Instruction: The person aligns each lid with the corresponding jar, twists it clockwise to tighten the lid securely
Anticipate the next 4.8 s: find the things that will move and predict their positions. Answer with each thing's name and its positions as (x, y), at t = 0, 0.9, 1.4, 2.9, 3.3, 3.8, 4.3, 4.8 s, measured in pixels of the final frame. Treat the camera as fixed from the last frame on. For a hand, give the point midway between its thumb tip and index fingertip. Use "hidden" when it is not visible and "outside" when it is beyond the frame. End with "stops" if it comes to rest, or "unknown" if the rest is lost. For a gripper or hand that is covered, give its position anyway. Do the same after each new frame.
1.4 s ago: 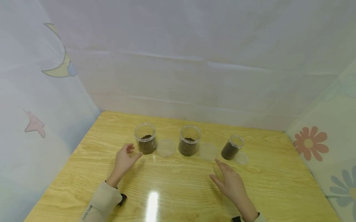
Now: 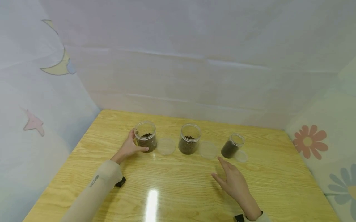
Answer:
right hand: (219, 168) (214, 167) (201, 164) (168, 156) (164, 152) (161, 148) stops

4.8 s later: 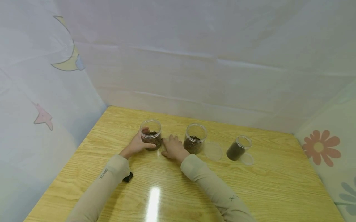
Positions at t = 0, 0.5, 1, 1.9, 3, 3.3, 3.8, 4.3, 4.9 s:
wide clear jar of coffee beans: (151, 135) (151, 135) (151, 135) (149, 139) (149, 148) (150, 150) (152, 153) (157, 155) (162, 157)
wide translucent round lid: hidden hidden (171, 145) (170, 149) (172, 160) (174, 162) (179, 164) (185, 166) (192, 167)
left hand: (155, 136) (154, 136) (155, 137) (153, 140) (153, 151) (154, 153) (157, 156) (161, 159) (166, 161)
right hand: (165, 146) (165, 146) (166, 146) (165, 148) (168, 157) (170, 160) (175, 162) (181, 164) (188, 164)

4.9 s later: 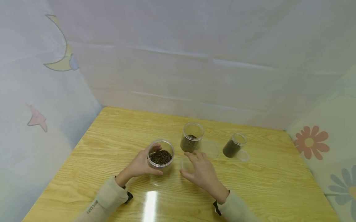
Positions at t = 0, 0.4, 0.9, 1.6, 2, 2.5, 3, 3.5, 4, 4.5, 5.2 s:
wide clear jar of coffee beans: (161, 157) (165, 158) (172, 160) (180, 162) (183, 164) (187, 165) (188, 166) (189, 166) (190, 166) stops
wide translucent round lid: (190, 165) (195, 165) (202, 166) (210, 167) (212, 168) (215, 168) (217, 167) (217, 166) (221, 165) (224, 163) (225, 162)
left hand: (165, 160) (170, 160) (176, 162) (183, 164) (187, 166) (190, 168) (191, 168) (190, 168) (192, 168) stops
right hand: (186, 163) (191, 163) (198, 164) (206, 165) (208, 166) (211, 167) (214, 166) (214, 164) (219, 163) (222, 162) (222, 161)

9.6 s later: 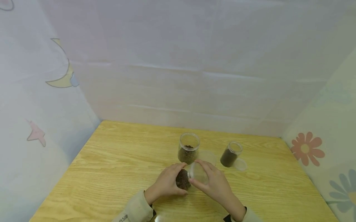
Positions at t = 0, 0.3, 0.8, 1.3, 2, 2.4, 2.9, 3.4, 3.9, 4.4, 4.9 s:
right hand: (196, 171) (197, 169) (198, 171) (198, 177) (198, 174) (198, 171) (199, 173) (201, 180) (200, 179) (199, 176) (199, 171)

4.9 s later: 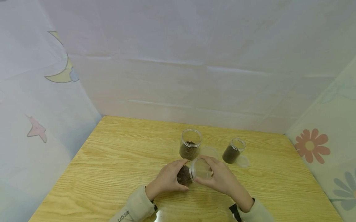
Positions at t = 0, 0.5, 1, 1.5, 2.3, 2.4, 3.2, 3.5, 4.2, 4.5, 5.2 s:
right hand: (201, 168) (202, 168) (202, 172) (201, 178) (199, 171) (199, 170) (205, 174) (203, 179) (200, 175) (198, 171) (199, 171)

